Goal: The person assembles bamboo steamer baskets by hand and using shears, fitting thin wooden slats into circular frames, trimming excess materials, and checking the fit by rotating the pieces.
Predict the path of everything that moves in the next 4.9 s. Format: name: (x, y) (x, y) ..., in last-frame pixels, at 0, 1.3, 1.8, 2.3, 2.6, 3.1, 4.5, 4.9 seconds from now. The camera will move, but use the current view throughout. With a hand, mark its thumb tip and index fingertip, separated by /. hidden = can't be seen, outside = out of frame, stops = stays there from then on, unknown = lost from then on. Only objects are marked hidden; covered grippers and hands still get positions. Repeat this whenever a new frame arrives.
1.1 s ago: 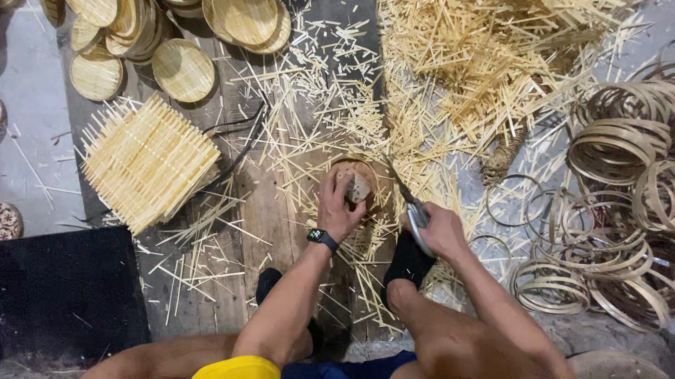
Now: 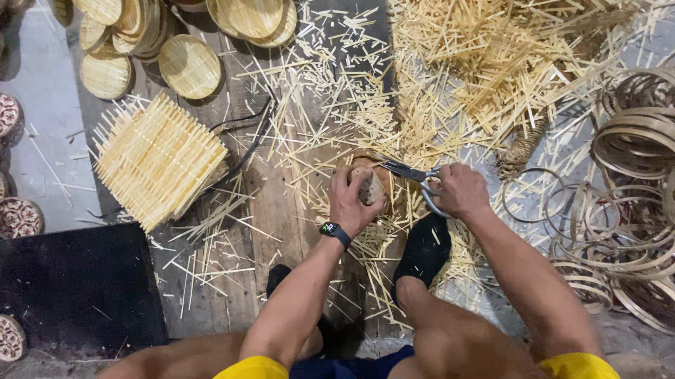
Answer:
large metal shears: (418, 176) (416, 177) (409, 177) (409, 176) (414, 177) (411, 178) (461, 160) (461, 160)
round wooden press with block handle: (369, 185) (369, 189) (367, 191) (367, 189) (365, 187) (367, 190) (379, 199) (376, 189)
round woven bamboo tray: (366, 185) (366, 190) (364, 190) (366, 191) (363, 189) (364, 191) (379, 200) (376, 191)
left hand: (380, 199)/(369, 172) (361, 209)/(377, 181) (373, 208)/(367, 173) (373, 212)/(379, 176) (369, 201)/(356, 170) (357, 205)/(376, 177) (363, 175)/(364, 172) (359, 206)/(361, 207)
right hand: (430, 189)/(445, 176) (425, 189)/(448, 178) (423, 191)/(444, 176) (431, 190)/(446, 178) (425, 192)/(445, 174) (426, 193)/(447, 175) (402, 183)/(410, 190) (395, 205)/(399, 210)

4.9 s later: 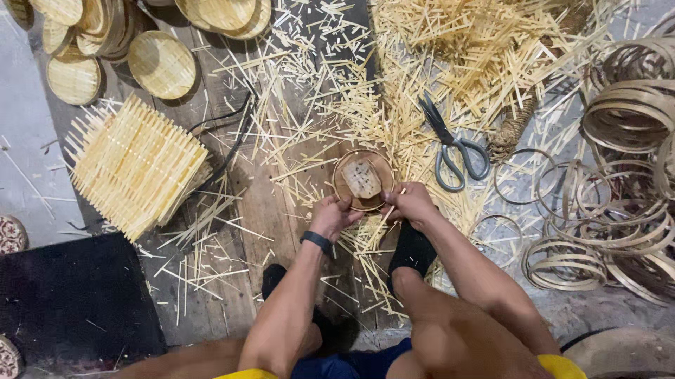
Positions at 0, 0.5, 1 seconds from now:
round wooden press with block handle: (363, 179) (364, 194) (375, 200)
round woven bamboo tray: (363, 181) (357, 185) (334, 190)
left hand: (347, 197)/(350, 199) (354, 191)/(348, 185) (314, 165)/(320, 165)
right hand: (383, 193)/(387, 198) (369, 201)/(381, 192) (386, 196)/(384, 189)

